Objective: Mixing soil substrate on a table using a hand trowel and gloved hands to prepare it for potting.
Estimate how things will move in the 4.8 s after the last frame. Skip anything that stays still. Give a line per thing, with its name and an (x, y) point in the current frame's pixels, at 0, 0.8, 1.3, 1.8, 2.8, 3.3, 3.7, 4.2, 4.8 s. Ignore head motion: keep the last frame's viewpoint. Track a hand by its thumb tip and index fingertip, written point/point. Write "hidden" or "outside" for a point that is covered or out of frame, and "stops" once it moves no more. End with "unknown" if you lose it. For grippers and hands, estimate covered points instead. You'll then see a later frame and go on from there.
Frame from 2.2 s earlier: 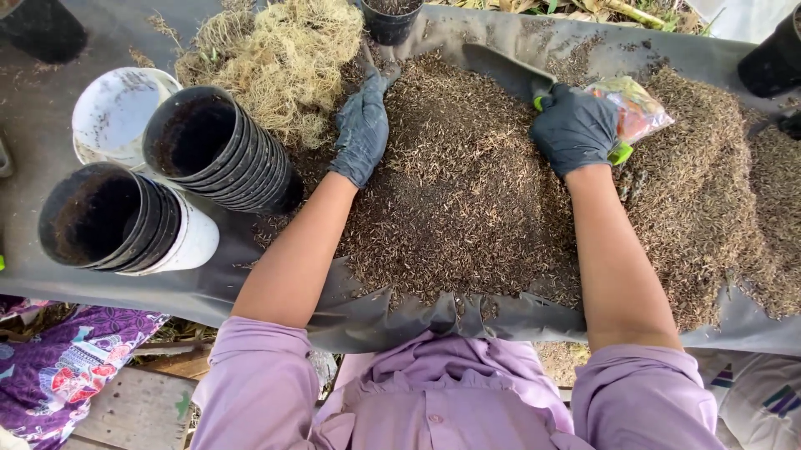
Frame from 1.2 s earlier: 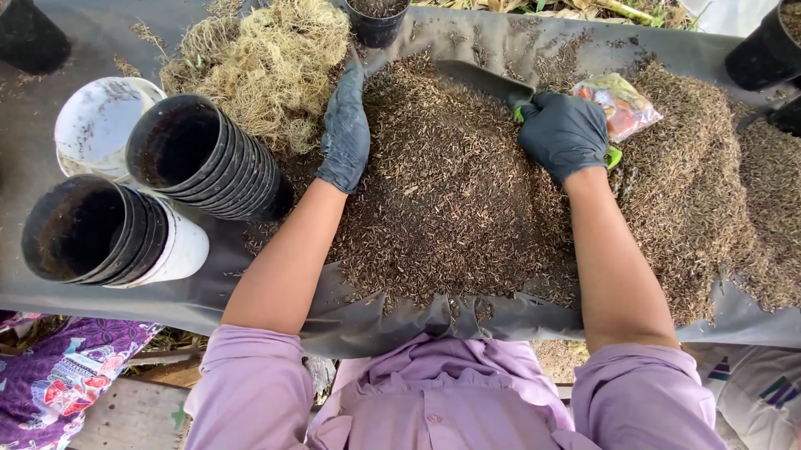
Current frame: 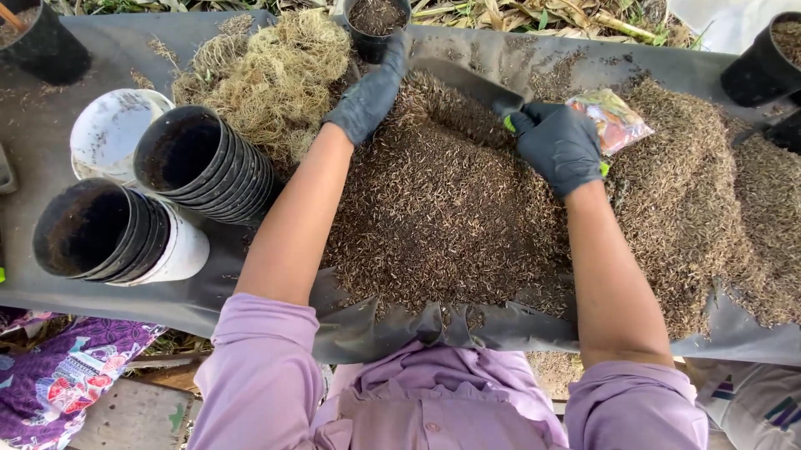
metal hand trowel with green-tipped handle: (498, 100) (507, 105) (494, 83) (500, 170) (471, 260) (537, 172) (571, 169) (505, 115) (527, 115)
left hand: (399, 39)/(417, 31) (381, 108)/(353, 72) (330, 96)/(343, 61) (313, 96)/(348, 65) (320, 99)/(340, 67) (310, 94)/(358, 71) stops
right hand: (513, 117)/(518, 132) (512, 112)/(526, 129) (495, 112)/(507, 74) (519, 168)/(510, 150) (495, 261)/(485, 239) (541, 184)/(547, 170) (575, 198)/(585, 192) (524, 141)/(529, 140) (540, 147)/(538, 150)

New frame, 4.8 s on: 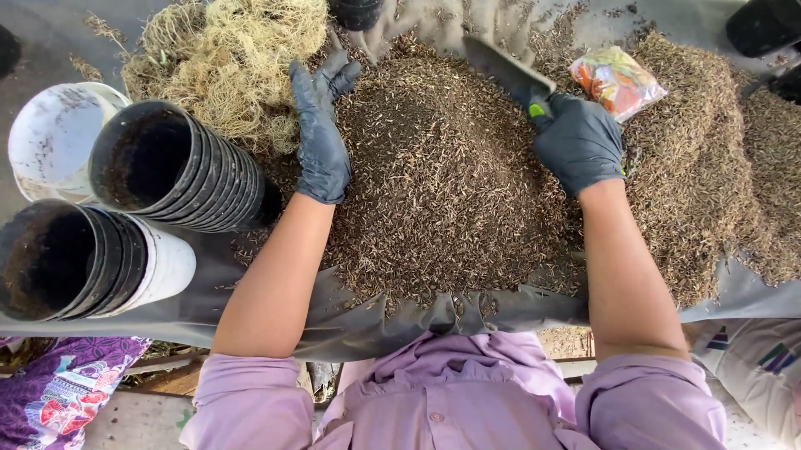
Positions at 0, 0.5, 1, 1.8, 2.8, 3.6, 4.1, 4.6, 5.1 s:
metal hand trowel with green-tipped handle: (531, 85) (522, 60) (504, 89) (503, 119) (508, 66) (533, 73) (537, 73) (508, 89) (503, 99)
left hand: (293, 81)/(336, 50) (300, 79)/(345, 52) (377, 84)/(362, 84) (320, 77)/(348, 55) (343, 85)/(358, 55) (345, 22)/(377, 5) (382, 57)/(411, 27) (387, 88)/(372, 73) (357, 81)/(368, 56)
right hand: (547, 120)/(543, 123) (526, 95)/(528, 72) (508, 118)/(514, 108) (514, 111)/(514, 99) (520, 99)/(521, 87) (546, 96)/(540, 71) (546, 86)/(547, 72) (509, 118)/(520, 97) (514, 116)/(539, 90)

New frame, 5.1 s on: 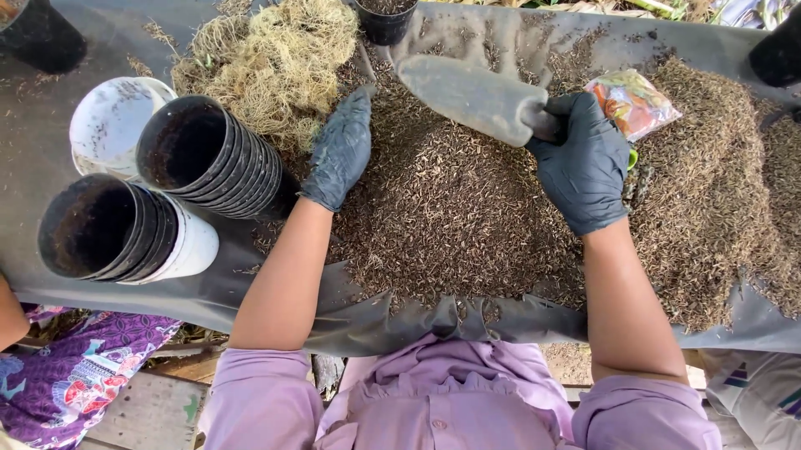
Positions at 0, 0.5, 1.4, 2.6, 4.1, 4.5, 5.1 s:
metal hand trowel with green-tipped handle: (516, 112) (516, 142) (457, 224) (561, 295) (539, 130) (567, 112) (520, 143)
pile of dark soil and rice husk mix: (448, 194) (440, 196) (448, 176) (455, 185) (458, 196) (463, 193) (452, 194)
left hand: (380, 89)/(392, 68) (328, 91)/(343, 61) (333, 99)/(338, 76) (344, 97)/(369, 73) (392, 104)/(399, 76) (466, 190)/(432, 89) (383, 101)/(361, 61)
right hand: (526, 129)/(551, 106) (519, 169)/(534, 154) (467, 233)/(474, 205) (580, 296)/(555, 267) (563, 135)/(552, 137) (557, 146)/(589, 118) (537, 146)/(523, 114)

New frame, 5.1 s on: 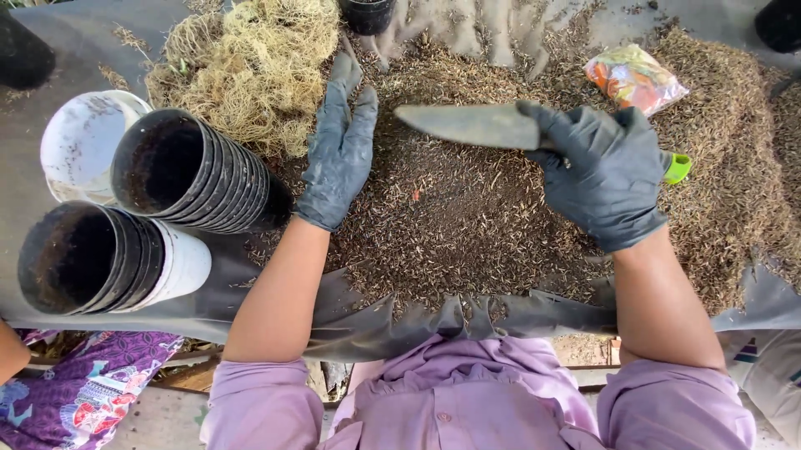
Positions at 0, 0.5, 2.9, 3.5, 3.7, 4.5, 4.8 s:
metal hand trowel with green-tipped handle: (519, 129) (531, 146) (551, 81) (544, 85) (561, 76) (552, 81) (555, 81)
left hand: (370, 93)/(343, 50) (403, 116)/(393, 80) (357, 196)/(315, 160) (359, 99)/(383, 60) (382, 75)/(391, 35) (367, 84)/(389, 62) (455, 58)/(468, 42)
right hand: (538, 130)/(521, 98) (532, 151)/(522, 118) (555, 90)/(563, 99) (552, 96)/(552, 86) (567, 86)/(573, 80) (556, 93)/(559, 87) (561, 95)/(564, 85)

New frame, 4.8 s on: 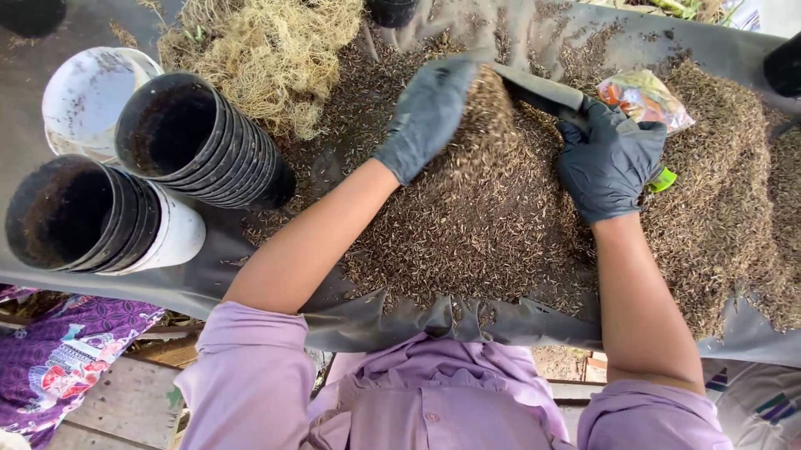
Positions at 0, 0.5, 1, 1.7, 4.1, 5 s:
metal hand trowel with green-tipped handle: (566, 99) (587, 93) (562, 124) (505, 44) (514, 164) (493, 288)
left hand: (472, 64)/(486, 50) (484, 144)/(499, 89) (376, 66)/(407, 46) (359, 56)/(365, 46) (380, 82)/(442, 68) (382, 71)/(433, 65)
right hand: (570, 113)/(574, 103) (592, 109)/(594, 99) (566, 127)/(581, 116) (539, 59)/(522, 52) (536, 161)/(548, 158) (519, 295)/(496, 261)

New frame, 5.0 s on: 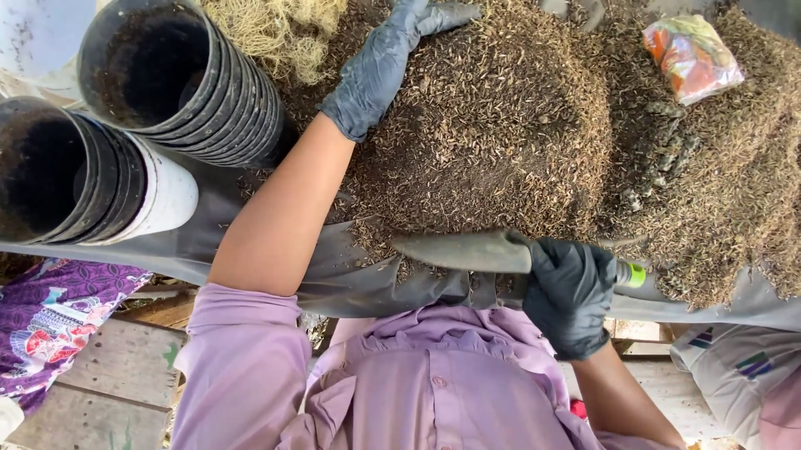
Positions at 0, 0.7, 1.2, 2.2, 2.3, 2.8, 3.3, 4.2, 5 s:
metal hand trowel with green-tipped handle: (511, 254) (648, 132) (637, 154) (606, 64) (599, 68) (587, 75) (568, 139) (586, 153) (557, 147)
left hand: outside outside outside outside (448, 12)/(440, 4) (401, 7)/outside outside outside outside
right hand: (537, 261)/(516, 226) (644, 155)/(664, 154) (621, 183)/(635, 181) (612, 82)/(601, 107) (601, 99)/(593, 112) (601, 89)/(631, 34) (591, 141)/(593, 144) (590, 173)/(595, 158) (569, 163)/(574, 188)

